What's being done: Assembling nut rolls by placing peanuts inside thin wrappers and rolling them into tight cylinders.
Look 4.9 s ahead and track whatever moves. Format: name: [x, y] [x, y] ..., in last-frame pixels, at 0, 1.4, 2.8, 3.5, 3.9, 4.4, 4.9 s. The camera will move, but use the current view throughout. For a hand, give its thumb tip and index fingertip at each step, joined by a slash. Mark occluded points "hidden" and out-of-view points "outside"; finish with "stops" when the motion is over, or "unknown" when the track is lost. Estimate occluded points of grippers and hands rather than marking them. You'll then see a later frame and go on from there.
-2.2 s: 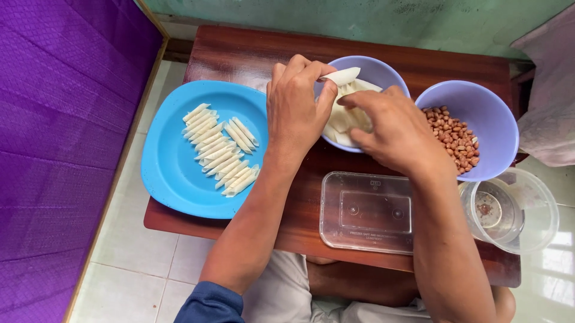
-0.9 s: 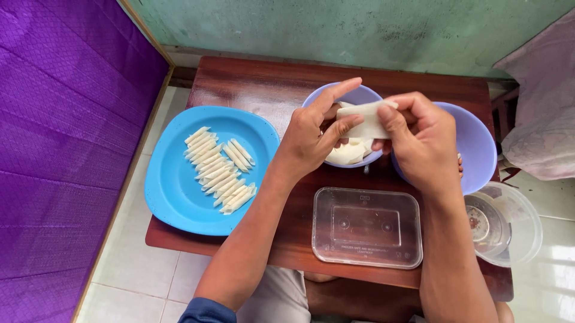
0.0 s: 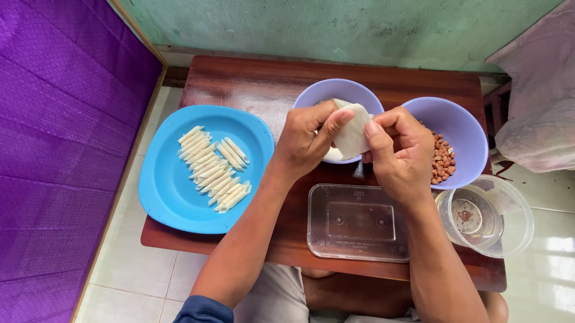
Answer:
thin white wrapper sheet: [352, 130] [365, 141] [359, 144] [356, 144] [353, 145] stops
left hand: [348, 113]/[339, 136] [350, 131]/[351, 130] [353, 137]/[348, 135] [352, 135]/[346, 135] stops
right hand: [369, 121]/[366, 132] [361, 128]/[361, 128] [362, 126]/[363, 124] [359, 126]/[359, 124] [356, 127]/[356, 127] stops

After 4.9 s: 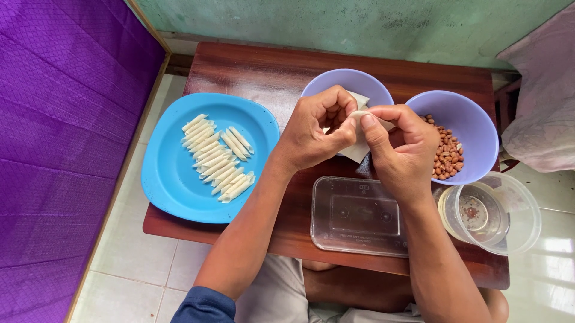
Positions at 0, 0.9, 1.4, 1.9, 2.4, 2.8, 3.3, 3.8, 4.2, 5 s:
thin white wrapper sheet: [358, 136] [356, 137] [356, 140] [358, 138] [359, 124] [364, 121] [362, 126] stops
left hand: [358, 122]/[352, 122] [348, 120]/[353, 119] [356, 122]/[355, 124] [353, 112]/[351, 118] [356, 104]/[351, 116] [350, 111]/[355, 114] [355, 120]/[354, 118] [355, 122]/[354, 118] [349, 118]/[353, 121] [353, 123]/[351, 121]
right hand: [364, 115]/[363, 116] [364, 119]/[364, 117] [365, 115]/[363, 117] [370, 113]/[365, 114] [364, 119]/[378, 97] [369, 115]/[383, 87] [369, 114]/[367, 111] [363, 117]/[361, 115] stops

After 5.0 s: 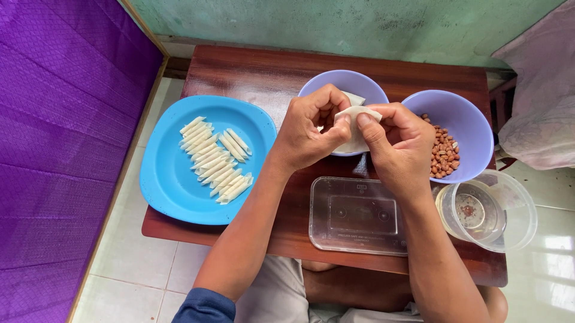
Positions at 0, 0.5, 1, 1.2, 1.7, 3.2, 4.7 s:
left hand: [350, 121]/[348, 119] [348, 120]/[346, 118] [349, 108]/[349, 116] [344, 103]/[344, 114] [350, 112]/[347, 115] [354, 114]/[355, 114] [357, 126]/[354, 117]
right hand: [361, 115]/[359, 114] [361, 115]/[359, 114] [360, 112]/[365, 93] [367, 112]/[377, 89] [372, 111]/[385, 88] [378, 114]/[393, 88] [367, 118]/[383, 90]

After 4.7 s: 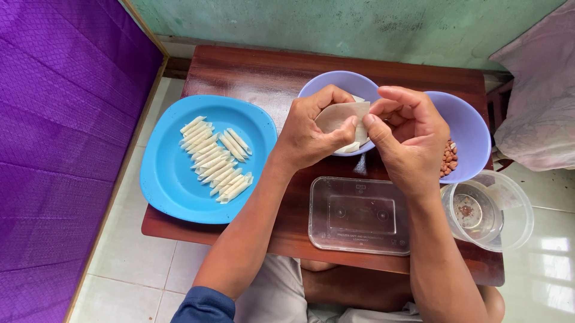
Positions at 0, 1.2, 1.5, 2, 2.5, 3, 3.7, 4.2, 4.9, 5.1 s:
thin white wrapper sheet: [347, 121] [347, 124] [348, 122] [364, 119] [369, 174] [388, 210] [378, 203] [360, 205] [366, 209] [366, 209]
left hand: [358, 125]/[354, 115] [355, 121]/[353, 116] [356, 122]/[353, 117] [359, 109]/[365, 107] [393, 160]/[366, 173] [399, 207]/[388, 211] [347, 181]/[351, 181] [342, 182]/[348, 180] [376, 184]/[377, 178] [428, 127]/[437, 114]
right hand: [368, 116]/[384, 88] [369, 116]/[383, 90] [365, 118]/[379, 90] [388, 107]/[397, 86] [382, 195]/[390, 170] [402, 198]/[396, 200] [402, 200]/[407, 186] [345, 232]/[355, 198] [416, 223]/[433, 185] [475, 166]/[480, 127]

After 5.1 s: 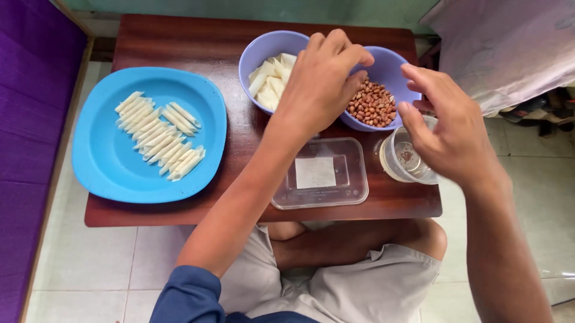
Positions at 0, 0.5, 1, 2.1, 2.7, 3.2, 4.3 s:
thin white wrapper sheet: [315, 172] [315, 172] [315, 172] [315, 172] [315, 172] [315, 172] [329, 166]
left hand: [361, 76]/[367, 62] [351, 73]/[352, 72] [354, 79]/[358, 74] [350, 84]/[357, 74] [351, 82]/[357, 74] [352, 82]/[356, 75] [322, 165]/[327, 155]
right hand: [403, 108]/[403, 68] [366, 108]/[360, 76] [400, 76]/[391, 68] [398, 92]/[387, 85] [389, 84]/[386, 79] [370, 88]/[369, 83] [350, 169]/[349, 157]

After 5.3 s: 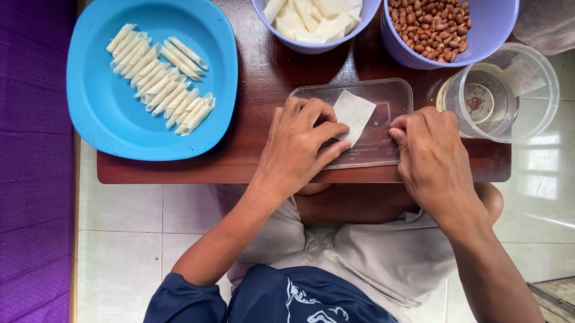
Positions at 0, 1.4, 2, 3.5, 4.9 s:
right hand: [398, 129]/[396, 128] [364, 150]/[356, 136] [365, 152]/[355, 139] [363, 143]/[358, 136] [361, 136]/[356, 126]

